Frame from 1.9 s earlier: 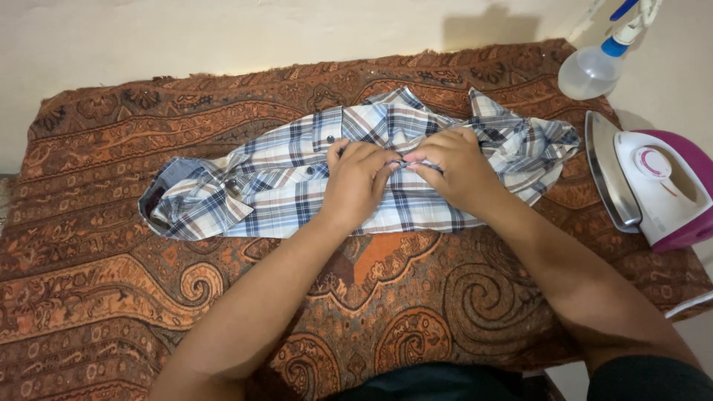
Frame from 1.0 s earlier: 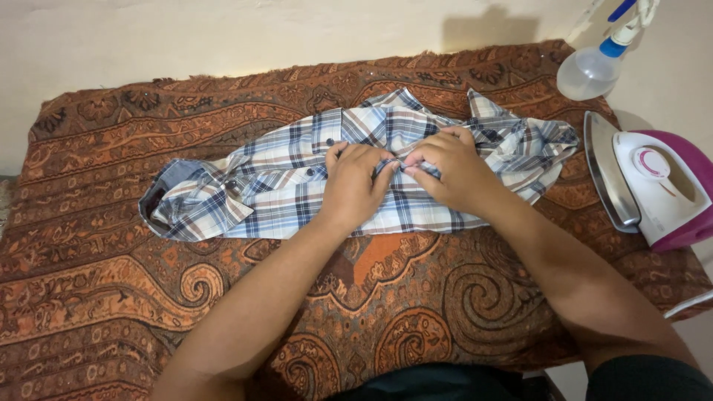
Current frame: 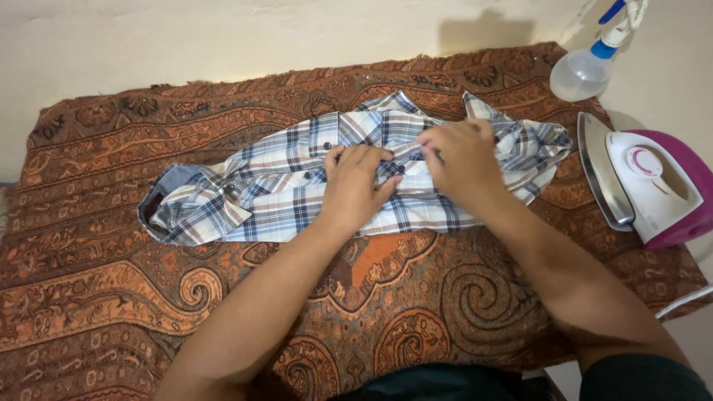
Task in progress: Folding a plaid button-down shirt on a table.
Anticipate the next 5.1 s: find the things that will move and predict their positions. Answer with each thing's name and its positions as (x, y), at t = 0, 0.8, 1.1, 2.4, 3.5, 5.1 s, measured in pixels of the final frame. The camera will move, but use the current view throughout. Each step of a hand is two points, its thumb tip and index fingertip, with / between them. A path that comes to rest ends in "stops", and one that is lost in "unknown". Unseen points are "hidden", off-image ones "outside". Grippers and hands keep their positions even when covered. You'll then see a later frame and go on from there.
blue and white plaid shirt: (359, 178) (359, 179) (358, 181) (379, 184) (374, 179) (357, 180)
left hand: (394, 182)/(388, 159) (396, 178)/(386, 156) (397, 175)/(385, 155) (398, 177)/(385, 158) (394, 180)/(384, 155) (116, 191)/(85, 174)
right hand: (425, 150)/(423, 141) (471, 163)/(488, 154) (489, 170)/(492, 165) (626, 200)/(602, 188) (545, 158)/(532, 129) (554, 145)/(543, 117)

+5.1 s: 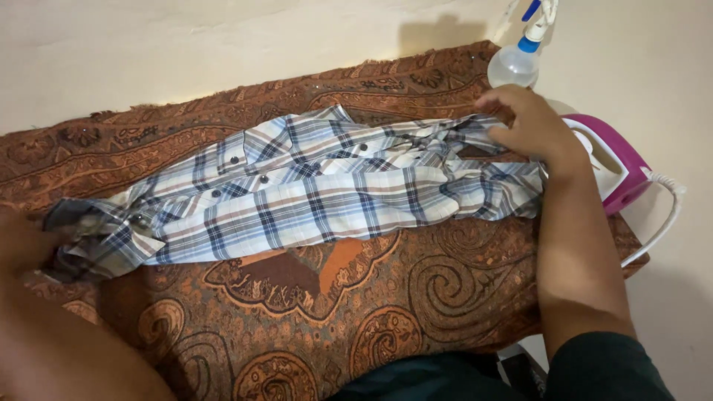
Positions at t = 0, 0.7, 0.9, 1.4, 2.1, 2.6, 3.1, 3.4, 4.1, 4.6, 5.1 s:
left hand: (63, 221)/(26, 206) (354, 164)/(355, 139) (356, 163)/(353, 144) (366, 163)/(360, 152) (357, 159)/(356, 139) (360, 170)/(360, 160) (363, 174)/(361, 163) (361, 179)/(358, 165) (361, 186)/(355, 166) (359, 178)/(358, 166) (357, 176)/(360, 170)
right hand: (496, 132)/(484, 107) (369, 167)/(377, 158) (370, 165)/(377, 158) (372, 150)/(375, 144) (367, 162)/(372, 153) (369, 167)/(371, 160) (372, 165)/(372, 159) (370, 166)/(370, 158) (369, 177)/(374, 168) (370, 172)/(372, 165) (370, 169)/(367, 165)

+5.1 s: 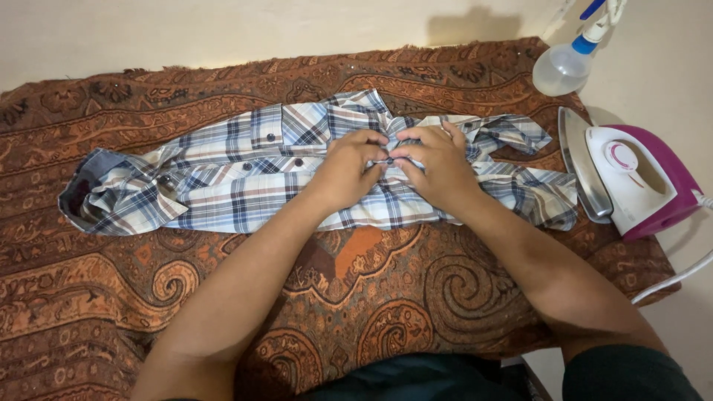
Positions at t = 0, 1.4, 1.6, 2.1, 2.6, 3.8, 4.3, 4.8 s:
right hand: (397, 163)/(394, 159) (398, 165)/(398, 157) (399, 166)/(399, 158) (397, 165)/(398, 158) (398, 163)/(399, 157) (447, 139)/(451, 150) (461, 182)/(464, 169) (474, 124)/(466, 122)

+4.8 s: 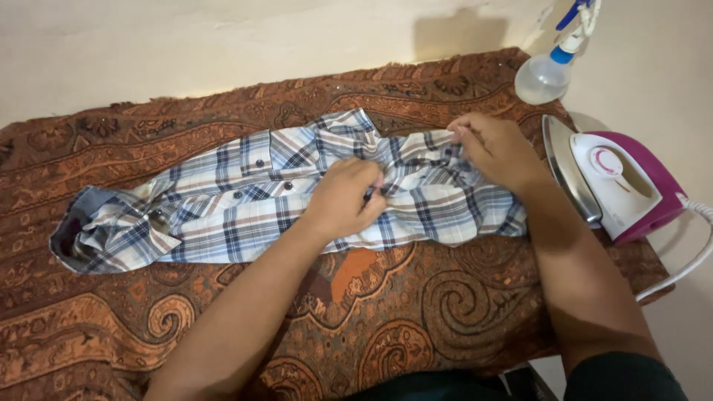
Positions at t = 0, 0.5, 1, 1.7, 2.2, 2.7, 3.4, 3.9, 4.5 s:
left hand: (378, 193)/(375, 186) (393, 193)/(395, 170) (395, 189)/(395, 181) (410, 196)/(410, 186) (404, 183)/(401, 173) (402, 182)/(401, 175) (397, 184)/(400, 177) (400, 196)/(398, 183) (400, 194)/(396, 182)
right hand: (460, 136)/(453, 134) (465, 161)/(453, 145) (448, 146)/(444, 143) (420, 169)/(418, 164) (416, 177)/(412, 176) (415, 179)/(408, 179) (418, 192)/(413, 183) (412, 197)/(414, 189) (414, 178)/(408, 176)

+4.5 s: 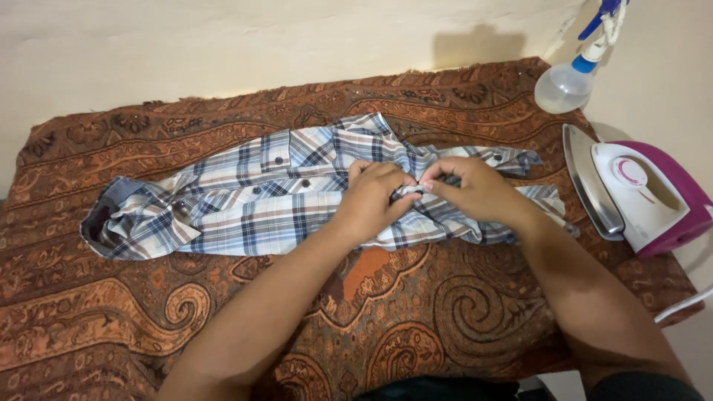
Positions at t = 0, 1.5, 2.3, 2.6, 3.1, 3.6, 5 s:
left hand: (416, 201)/(413, 188) (477, 165)/(461, 167) (466, 198)/(463, 188) (467, 180)/(466, 173) (468, 174)/(468, 165) (465, 172)/(460, 166) (460, 171)/(459, 167)
right hand: (430, 185)/(425, 183) (484, 151)/(476, 158) (479, 185)/(476, 177) (482, 172)/(478, 171) (487, 165)/(480, 175) (484, 164)/(475, 170) (484, 175)/(478, 169)

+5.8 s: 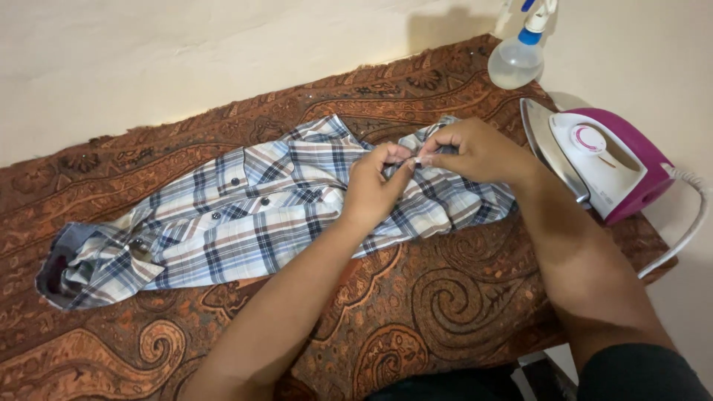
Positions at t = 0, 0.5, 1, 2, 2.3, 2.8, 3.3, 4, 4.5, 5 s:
blue and white plaid shirt: (305, 205) (306, 201) (308, 201) (311, 202) (309, 210) (308, 212) (314, 189) (297, 187) (307, 204) (308, 214)
left hand: (414, 167)/(411, 160) (419, 166)/(418, 157) (417, 162)/(417, 153) (172, 169)/(170, 163) (204, 219)/(201, 179) (223, 197)/(228, 205) (180, 165)/(187, 172) (175, 166)/(172, 168) (240, 219)/(244, 195) (225, 197)/(226, 198)
right hand: (430, 164)/(425, 162) (432, 163)/(427, 155) (427, 168)/(425, 157) (429, 134)/(419, 123) (424, 162)/(428, 148) (431, 177)/(410, 160) (467, 101)/(448, 102) (425, 155)/(414, 135) (405, 181)/(393, 135) (429, 158)/(432, 142)

